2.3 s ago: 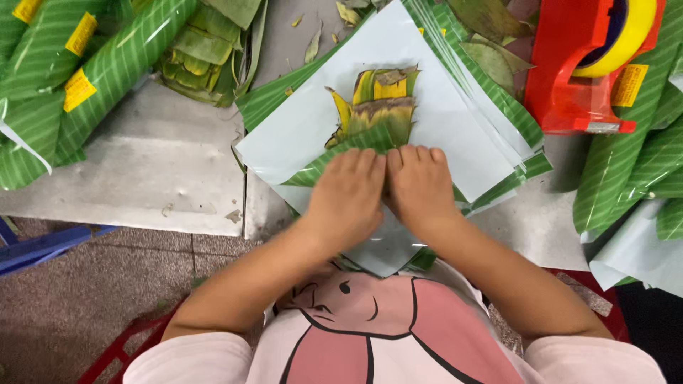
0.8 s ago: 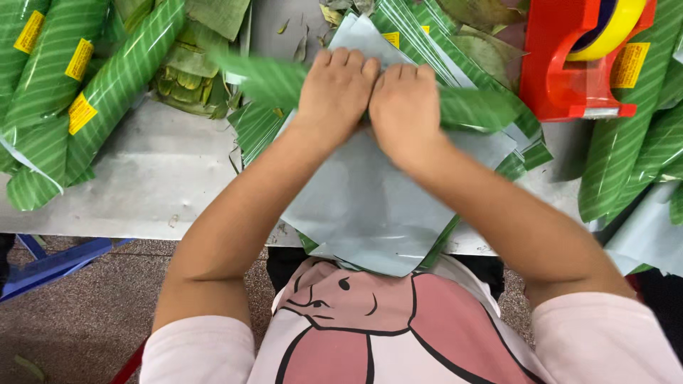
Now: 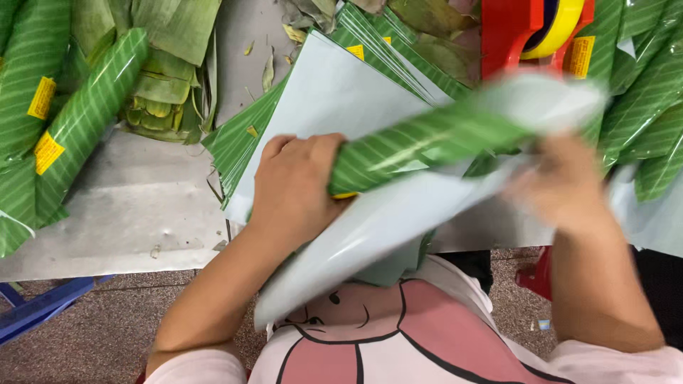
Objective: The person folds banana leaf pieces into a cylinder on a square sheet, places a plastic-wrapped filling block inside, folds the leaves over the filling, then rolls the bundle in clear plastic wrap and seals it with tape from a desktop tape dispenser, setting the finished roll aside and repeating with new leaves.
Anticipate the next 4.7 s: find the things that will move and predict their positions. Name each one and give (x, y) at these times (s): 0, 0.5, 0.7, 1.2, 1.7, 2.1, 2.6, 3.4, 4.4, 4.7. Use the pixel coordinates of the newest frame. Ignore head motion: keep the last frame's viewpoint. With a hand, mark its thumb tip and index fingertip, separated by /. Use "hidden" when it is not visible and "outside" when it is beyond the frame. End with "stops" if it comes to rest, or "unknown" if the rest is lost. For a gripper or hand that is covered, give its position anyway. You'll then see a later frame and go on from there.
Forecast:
green striped wrapper sheet: (416, 144) (163, 83) (311, 140) (382, 159) (410, 160) (194, 136) (134, 16) stops
green striped wrapper sheet: (379, 229) (380, 179) (407, 179) (407, 179) (407, 179) (350, 185) (299, 231) (314, 138) (313, 97) (294, 126)
left hand: (356, 195)/(341, 142) (206, 144)/(160, 78) (312, 194)/(316, 150) (371, 207)/(377, 151) (391, 233)/(385, 154) (199, 158)/(158, 151) (272, 200)/(242, 145) (334, 254)/(349, 232) (337, 244)/(343, 227) (336, 240)/(342, 228)
right hand: (507, 166)/(520, 116) (460, 134)/(473, 113) (580, 82)/(584, 77) (554, 144)/(559, 154) (401, 211)/(411, 206) (409, 197)/(419, 164) (431, 229)/(428, 224) (422, 121)/(450, 58) unknown

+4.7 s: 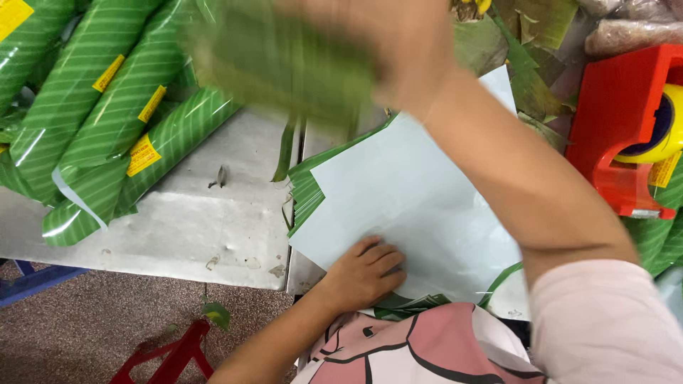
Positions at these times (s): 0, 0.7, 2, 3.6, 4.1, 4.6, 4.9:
green striped wrapper sheet: (416, 197) (433, 198) (442, 191) (437, 191) (434, 192) (433, 192) (427, 205)
stack of banana leaf strips: hidden (332, 79) (340, 110) stops
layered banana leaf pieces: hidden hidden (444, 231) (446, 227) (446, 210) (444, 193) (431, 189)
left hand: (390, 285)/(399, 275) (391, 282)/(399, 274) (382, 271)/(402, 240) (411, 302)/(433, 296) (421, 303)/(429, 293) (436, 235)/(431, 229) (421, 245)/(423, 225)

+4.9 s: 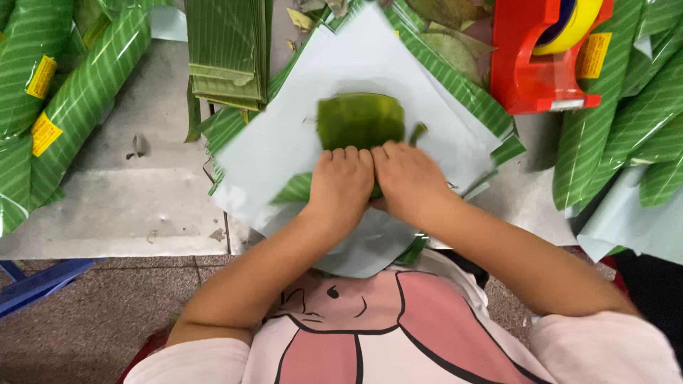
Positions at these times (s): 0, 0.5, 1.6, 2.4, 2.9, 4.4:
green striped wrapper sheet: (363, 144) (368, 153) (412, 234) (384, 138) (402, 152) (135, 93)
green striped wrapper sheet: hidden hidden (308, 134) (308, 134) (308, 134) (340, 148)
layered banana leaf pieces: (361, 126) (353, 114) hidden hidden hidden hidden
strip of clear tape: hidden hidden hidden (562, 125) (412, 207) hidden
left hand: (363, 186)/(360, 164) (374, 179)/(360, 150) (383, 201)/(402, 180) (369, 193)/(377, 160) (388, 201)/(385, 135) (320, 265)/(330, 248)
right hand: (376, 205)/(380, 171) (383, 162)/(387, 130) (409, 213)/(417, 234) (569, 144)/(560, 150) (433, 217)/(431, 212) outside

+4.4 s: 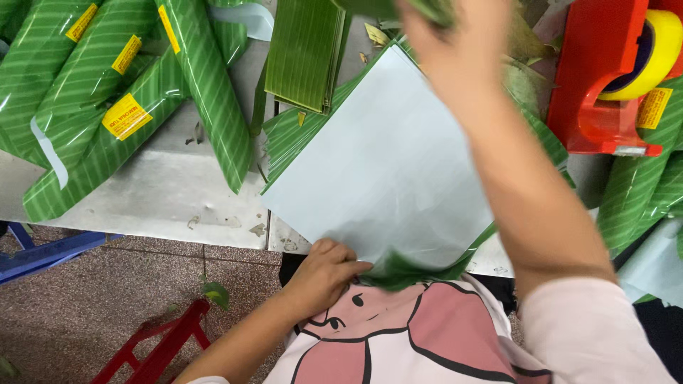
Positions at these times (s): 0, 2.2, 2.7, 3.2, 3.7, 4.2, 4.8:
green striped wrapper sheet: (384, 165) (399, 166) (400, 162) (406, 158) (394, 177) (393, 177) (395, 143)
layered banana leaf pieces: (400, 11) (396, 208) (399, 188) (395, 163) (384, 151) hidden hidden
left hand: (349, 276)/(362, 261) (375, 272)/(397, 255) (387, 234)/(388, 213) (391, 218)/(389, 189) (386, 195)/(383, 167) (389, 181)/(385, 156) (373, 163)/(372, 107)

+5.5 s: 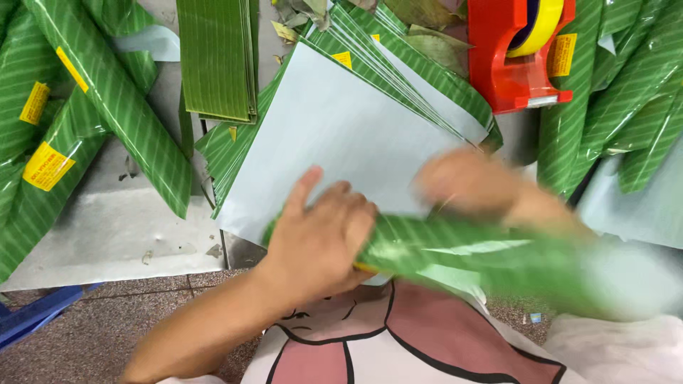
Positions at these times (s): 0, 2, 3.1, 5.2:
green striped wrapper sheet: (448, 256) (51, 88) stops
green striped wrapper sheet: (336, 144) (336, 144) (337, 150) (351, 134)
left hand: (366, 240)/(365, 204) (301, 224)/(303, 201) (340, 279)/(349, 254) (345, 232)/(360, 211)

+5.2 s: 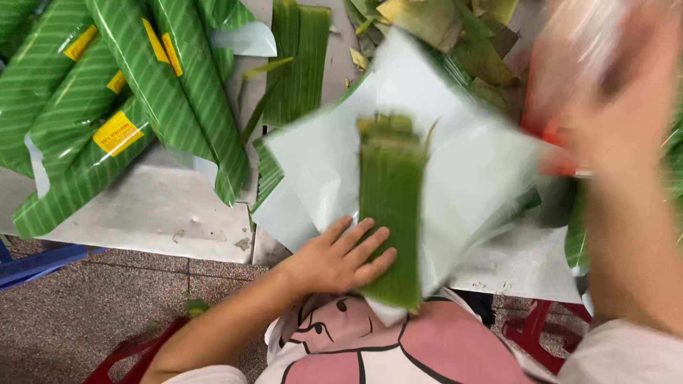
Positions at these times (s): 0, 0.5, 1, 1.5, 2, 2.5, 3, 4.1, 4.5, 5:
green striped wrapper sheet: (400, 171) (393, 173) (397, 179) (397, 166) (392, 185) (392, 174) (393, 134) (404, 178) (420, 193) (439, 207)
layered banana leaf pieces: (392, 208) (389, 193) (394, 179) (394, 166) (386, 153) (388, 139) hidden hidden hidden hidden
plastic-wrapped filling block: (576, 53) (389, 232) (382, 228) hidden hidden hidden hidden hidden hidden hidden
strip of clear tape: hidden hidden hidden hidden hidden hidden hidden (574, 190) (429, 250) hidden
left hand: (373, 261)/(393, 245) (362, 277)/(380, 267) (377, 259)/(381, 246) (380, 226)/(383, 207) (380, 198)/(382, 175) (379, 183)/(378, 154) (381, 147)/(388, 101) (392, 232)/(400, 195) (403, 241)/(398, 187) (415, 228)/(405, 172)
right hand: (542, 70)/outside (400, 252)/(396, 215) (403, 259)/(386, 220) (392, 221)/(393, 208) (387, 222)/(395, 198) (394, 180)/(402, 157) (397, 152)/(406, 130) (575, 199)/(569, 205) (451, 256)/(447, 256) (454, 250)/(422, 222)

